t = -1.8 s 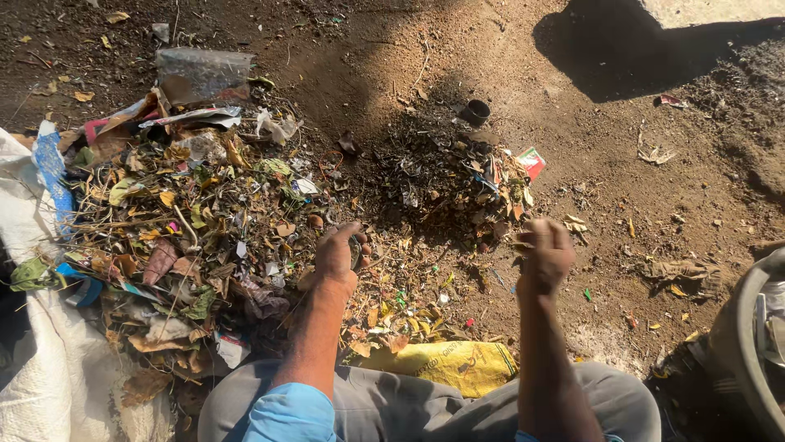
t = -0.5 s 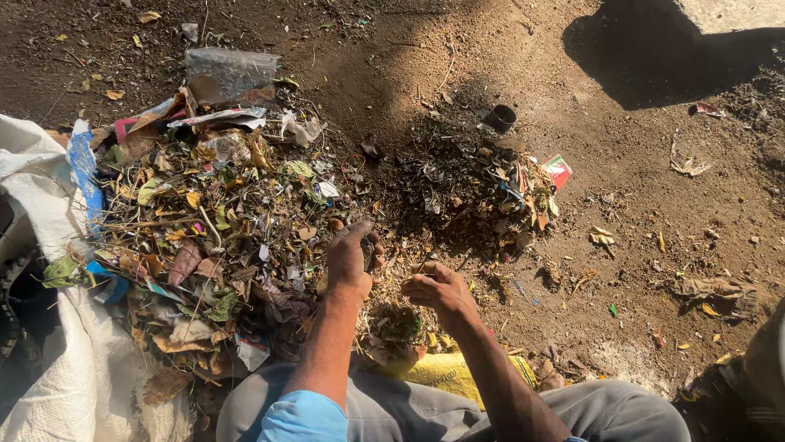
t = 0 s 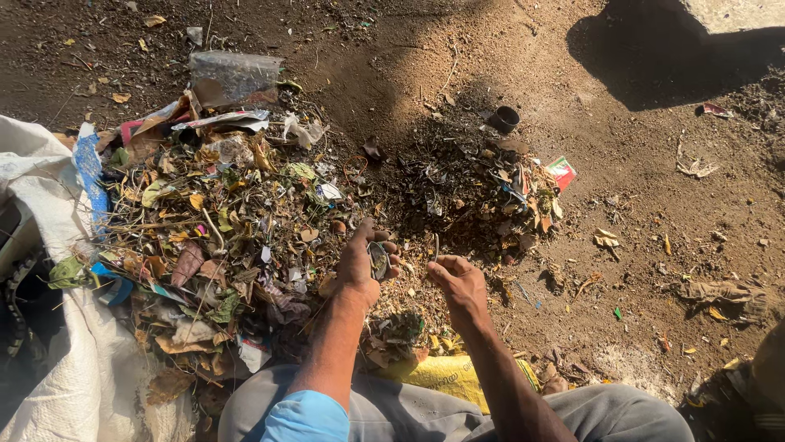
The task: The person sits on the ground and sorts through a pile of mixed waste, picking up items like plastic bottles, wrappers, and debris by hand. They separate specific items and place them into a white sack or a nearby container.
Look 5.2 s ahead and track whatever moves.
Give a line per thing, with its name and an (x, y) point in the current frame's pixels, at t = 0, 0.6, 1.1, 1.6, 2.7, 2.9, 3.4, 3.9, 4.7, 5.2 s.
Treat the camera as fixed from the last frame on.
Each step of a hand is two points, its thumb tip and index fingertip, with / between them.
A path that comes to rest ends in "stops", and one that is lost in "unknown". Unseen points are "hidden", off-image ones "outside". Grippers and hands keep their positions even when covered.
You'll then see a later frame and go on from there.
handful of dark round lids and scraps: (379, 260) (366, 250) (361, 247) (358, 245) (357, 245) (348, 243) stops
left hand: (368, 220)/(384, 235) (353, 213)/(368, 227) (350, 215)/(361, 223) (348, 214)/(361, 222) (341, 216)/(356, 225) (330, 213)/(350, 218) stops
right hand: (433, 266)/(433, 261) (690, 252)/(678, 235) (385, 275)/(374, 259) (421, 277)/(413, 264) (421, 268)/(435, 250) (367, 293)/(372, 270) (401, 271)/(396, 254) (422, 270)/(413, 267) (420, 300)/(450, 283) (335, 311)/(375, 274)

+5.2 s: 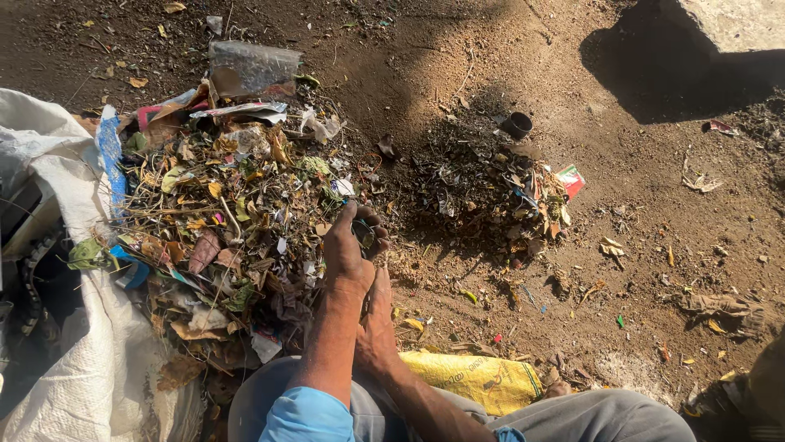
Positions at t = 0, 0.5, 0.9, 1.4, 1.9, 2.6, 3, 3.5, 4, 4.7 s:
handful of dark round lids and scraps: (363, 232) (344, 227) (347, 229) (350, 227) (362, 235) (375, 236) (372, 240) (388, 253) (395, 261) (304, 271)
left hand: (349, 203)/(366, 210) (328, 198)/(346, 205) (331, 199)/(348, 206) (334, 200)/(350, 207) (352, 205)/(365, 213) (363, 205)/(376, 216) (363, 208)/(375, 218) (383, 217)/(392, 230) (388, 222)/(402, 239) (298, 245)/(300, 244)
right hand: (345, 306)/(386, 271) (361, 276)/(368, 268) (399, 278)/(398, 274) (423, 271)/(416, 263) (659, 261)/(639, 261) (415, 199)/(418, 171) (464, 249)/(451, 237) (495, 258)/(498, 250) (475, 254)/(468, 244) (501, 227)/(501, 222)

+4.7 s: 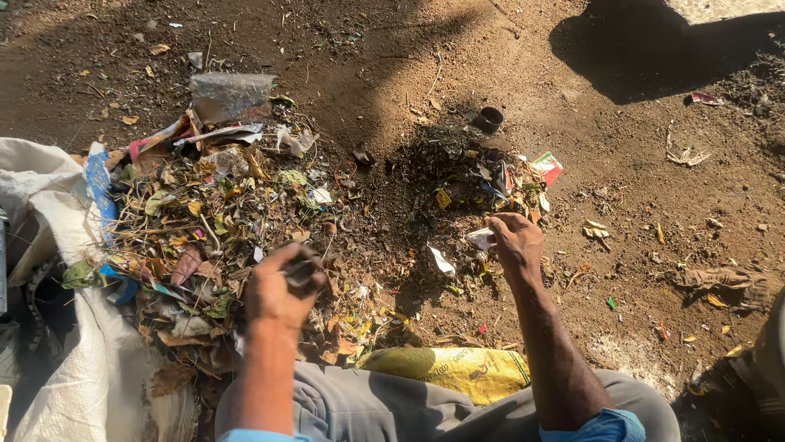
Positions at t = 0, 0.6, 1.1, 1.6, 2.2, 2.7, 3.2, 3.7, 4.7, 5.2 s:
crumpled translucent white plastic wrapper: (464, 248) (478, 236) (464, 234) (424, 234) (407, 220) (390, 193) (404, 218) (412, 226) outside outside
left hand: (293, 249)/(295, 249) (88, 276)/(79, 267) (323, 255)/(322, 248) (400, 258)/(405, 254) (392, 238)/(396, 232) (392, 237)/(390, 238) (401, 245)/(398, 249) (404, 245)/(409, 248) (411, 252)/(401, 246) (386, 234)/(383, 240)
right hand: (490, 222)/(491, 218) (494, 213)/(495, 216) (471, 240)/(476, 238) (424, 267)/(424, 243) (415, 264)/(413, 252) (405, 225)/(417, 209) (475, 196)/(484, 199) (421, 255)/(430, 265) unknown

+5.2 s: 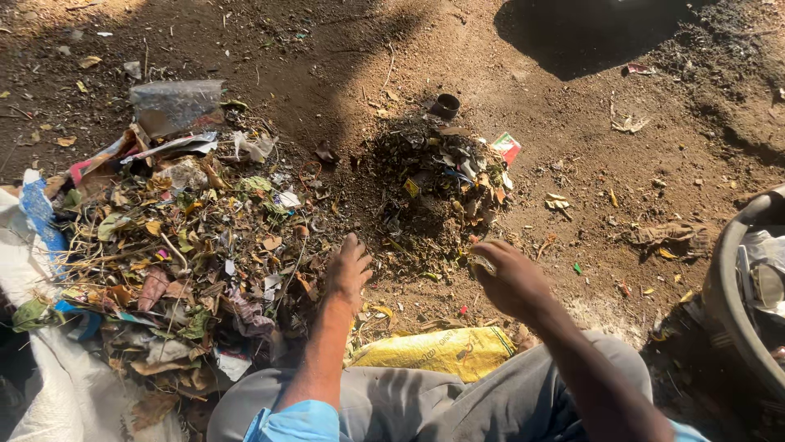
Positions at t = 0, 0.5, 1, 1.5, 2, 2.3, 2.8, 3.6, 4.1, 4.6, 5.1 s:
handful of small grey fragments: hidden hidden hidden hidden (353, 254) (344, 252) (337, 250) (326, 250) stops
left hand: (351, 231)/(350, 237) (342, 230)/(352, 235) (361, 240)/(373, 245) (348, 246)/(353, 237) (351, 237)/(354, 240) (336, 233)/(342, 235) (334, 229)/(330, 233) (321, 226)/(318, 228) (325, 227)/(322, 229) (324, 226)/(323, 230) (309, 224)/(328, 232)
right hand: (485, 266)/(481, 251) (423, 270)/(412, 261) (415, 243)/(412, 238) (396, 251)/(394, 249) (397, 251)/(407, 228) (393, 267)/(398, 245) (366, 298)/(369, 269) (356, 312)/(361, 283) (358, 311)/(356, 291) (389, 296)/(388, 283) (377, 293)/(379, 289)

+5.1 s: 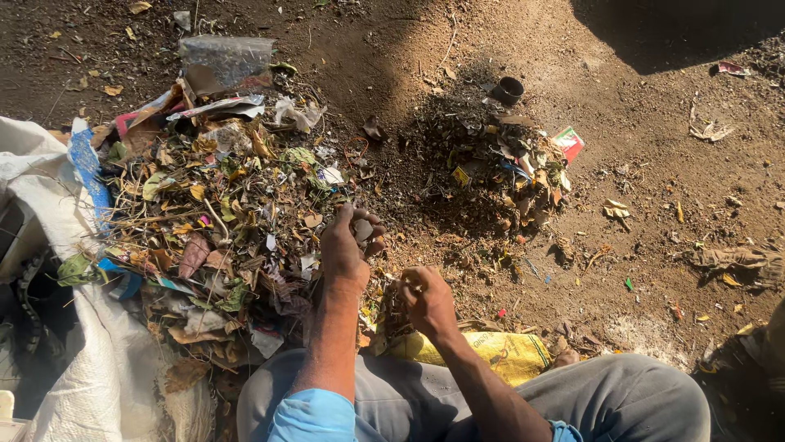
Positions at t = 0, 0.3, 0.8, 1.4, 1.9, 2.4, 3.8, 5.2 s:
left hand: (344, 207)/(363, 216) (342, 206)/(370, 216) (357, 213)/(359, 219) (30, 289)/(57, 271) (349, 211)/(355, 212) (363, 215)/(369, 217) (382, 226)/(386, 232) (391, 231)/(398, 236)
right hand: (404, 282)/(406, 278) (417, 254)/(421, 251) (434, 253)/(432, 247) (387, 266)/(383, 260) (420, 246)/(430, 225) (441, 229)/(430, 222) (468, 239)/(470, 230) (504, 249)/(495, 246)

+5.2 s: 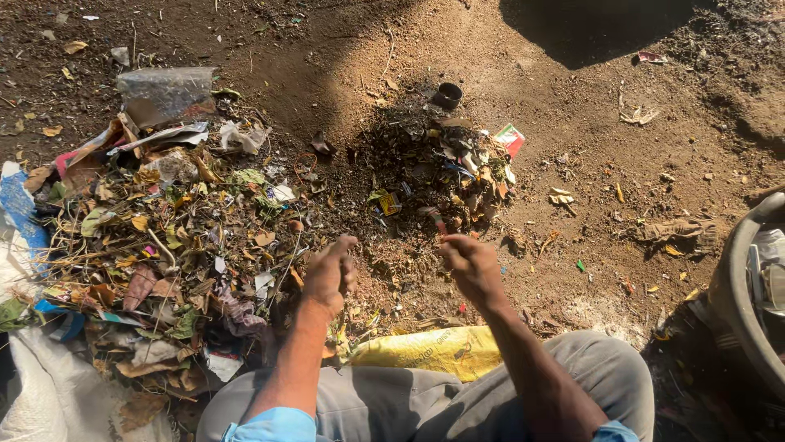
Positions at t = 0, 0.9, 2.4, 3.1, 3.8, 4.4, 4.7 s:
left hand: (347, 241)/(357, 245) (351, 243)/(363, 260) (343, 242)/(354, 254) (362, 269)/(365, 285) (338, 234)/(340, 239) (359, 241)/(367, 235) (358, 238)/(372, 247)
right hand: (458, 248)/(451, 246) (408, 272)/(407, 268) (398, 232)/(399, 231) (378, 227)/(379, 220) (410, 226)/(411, 225) (399, 240)/(397, 244) (383, 254)/(371, 253)

